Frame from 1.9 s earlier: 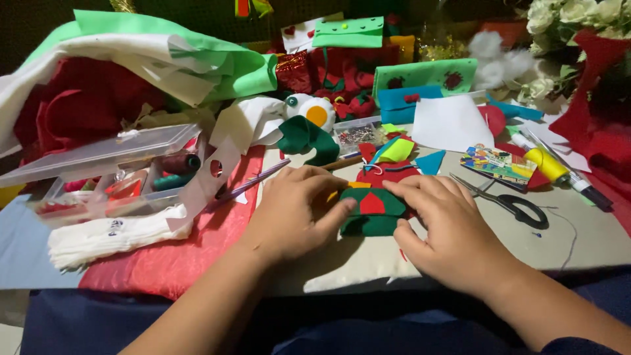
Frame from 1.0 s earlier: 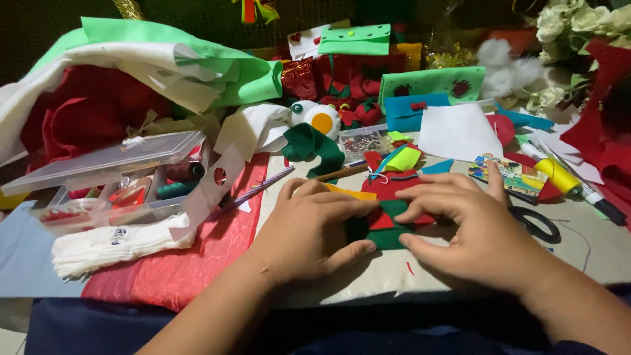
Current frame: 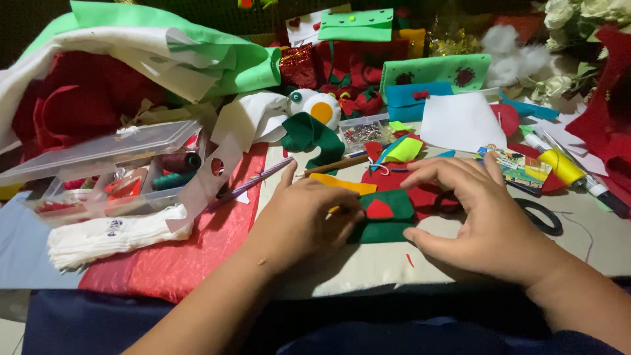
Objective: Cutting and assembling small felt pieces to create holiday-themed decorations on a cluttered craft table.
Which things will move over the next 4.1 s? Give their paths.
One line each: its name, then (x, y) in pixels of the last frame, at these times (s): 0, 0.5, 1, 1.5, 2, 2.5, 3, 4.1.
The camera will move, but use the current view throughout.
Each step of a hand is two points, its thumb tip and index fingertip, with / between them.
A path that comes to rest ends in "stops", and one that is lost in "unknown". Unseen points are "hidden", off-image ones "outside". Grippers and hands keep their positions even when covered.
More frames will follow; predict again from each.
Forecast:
dark green felt pouch with red patch: (382, 217) (378, 228) (360, 189) (320, 152) (374, 207) (422, 173) (382, 229) (390, 236)
bunch of red and teal felt scraps: (396, 177) (396, 177) (396, 177) (400, 170) (418, 160) (421, 163) stops
lime green felt scrap: (403, 150) (403, 150) (403, 150) (406, 145) (455, 144) stops
yellow-orange felt piece: (343, 184) (328, 192) (305, 203) (305, 203) (305, 203) (325, 184) (303, 180) (303, 180)
left hand: (358, 220)/(358, 213) (351, 207)/(356, 199) (327, 173)/(323, 166) (282, 150)/(277, 145) (338, 198)/(348, 184) (354, 240)/(334, 153) (351, 259)/(372, 182) (351, 218)/(365, 214)
right hand: (410, 235)/(405, 193) (404, 207)/(400, 205) (399, 233)/(417, 208) (386, 226)/(391, 195) (419, 227)/(409, 188) (453, 179)/(450, 143) (424, 220)/(389, 201) (433, 225)/(390, 208)

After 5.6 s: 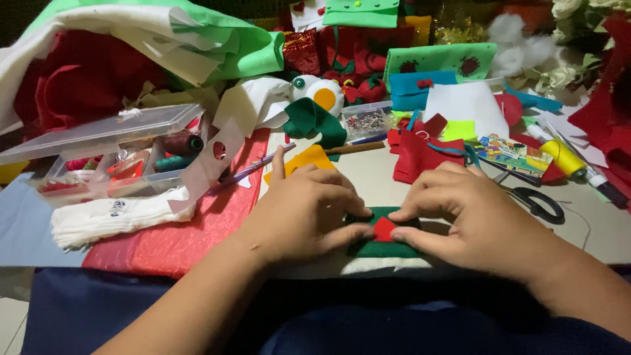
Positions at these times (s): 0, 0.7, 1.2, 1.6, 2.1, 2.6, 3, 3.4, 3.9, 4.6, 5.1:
dark green felt pouch with red patch: (385, 232) (384, 234) (383, 233) (381, 233) (380, 234) (379, 234) (382, 233) (381, 216) (377, 209) (382, 194) (391, 190)
left hand: (371, 229)/(363, 222) (356, 233)/(383, 208) (357, 234)/(370, 208) (369, 240)/(360, 231) (365, 237)/(356, 233) (366, 238)/(359, 231) (365, 235)/(358, 214) (359, 193)/(346, 170) (360, 199)/(381, 190) (364, 200)/(350, 134) (357, 185)/(360, 161)
right hand: (394, 238)/(395, 227) (402, 236)/(393, 212) (403, 238)/(386, 232) (387, 250)/(401, 248) (384, 243)/(391, 238) (374, 241)/(391, 237) (396, 229)/(397, 225) (404, 211)/(417, 164) (400, 213)/(416, 166) (401, 200)/(421, 160) (413, 179)/(425, 154)

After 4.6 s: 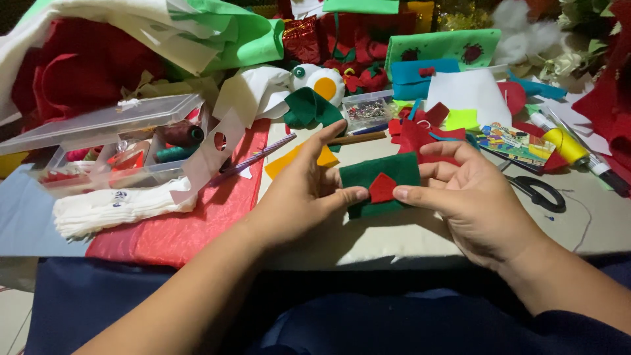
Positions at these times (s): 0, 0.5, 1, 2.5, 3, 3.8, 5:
dark green felt pouch with red patch: (381, 186) (390, 182) (378, 180) (375, 198) (374, 203) (388, 178) (383, 194)
left hand: (363, 193)/(348, 126) (355, 177)/(359, 153) (363, 183)/(370, 162) (360, 174)/(372, 150) (361, 181)/(365, 149) (365, 211)/(360, 143) (352, 173)/(360, 135)
right hand: (400, 192)/(421, 151) (412, 171)/(424, 145) (395, 190)/(391, 158) (399, 180)/(395, 155) (394, 187)/(392, 159) (416, 157)/(401, 159) (405, 179)/(398, 165)

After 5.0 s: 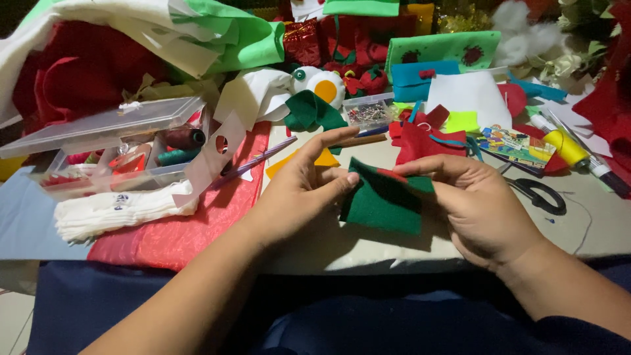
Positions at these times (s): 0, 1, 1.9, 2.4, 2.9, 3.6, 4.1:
dark green felt pouch with red patch: (385, 197) (379, 211) (381, 209) (381, 209) (383, 209) (382, 208) (379, 190)
left hand: (353, 177)/(360, 138) (360, 188)/(362, 165) (362, 189)/(366, 172) (362, 188)/(367, 172) (364, 190)/(369, 173) (362, 189)/(368, 174) (363, 187)/(356, 157)
right hand: (406, 182)/(399, 168) (398, 208)/(397, 170) (401, 204)/(396, 170) (401, 203)/(396, 172) (402, 201)/(396, 173) (402, 201)/(395, 173) (406, 187)/(403, 160)

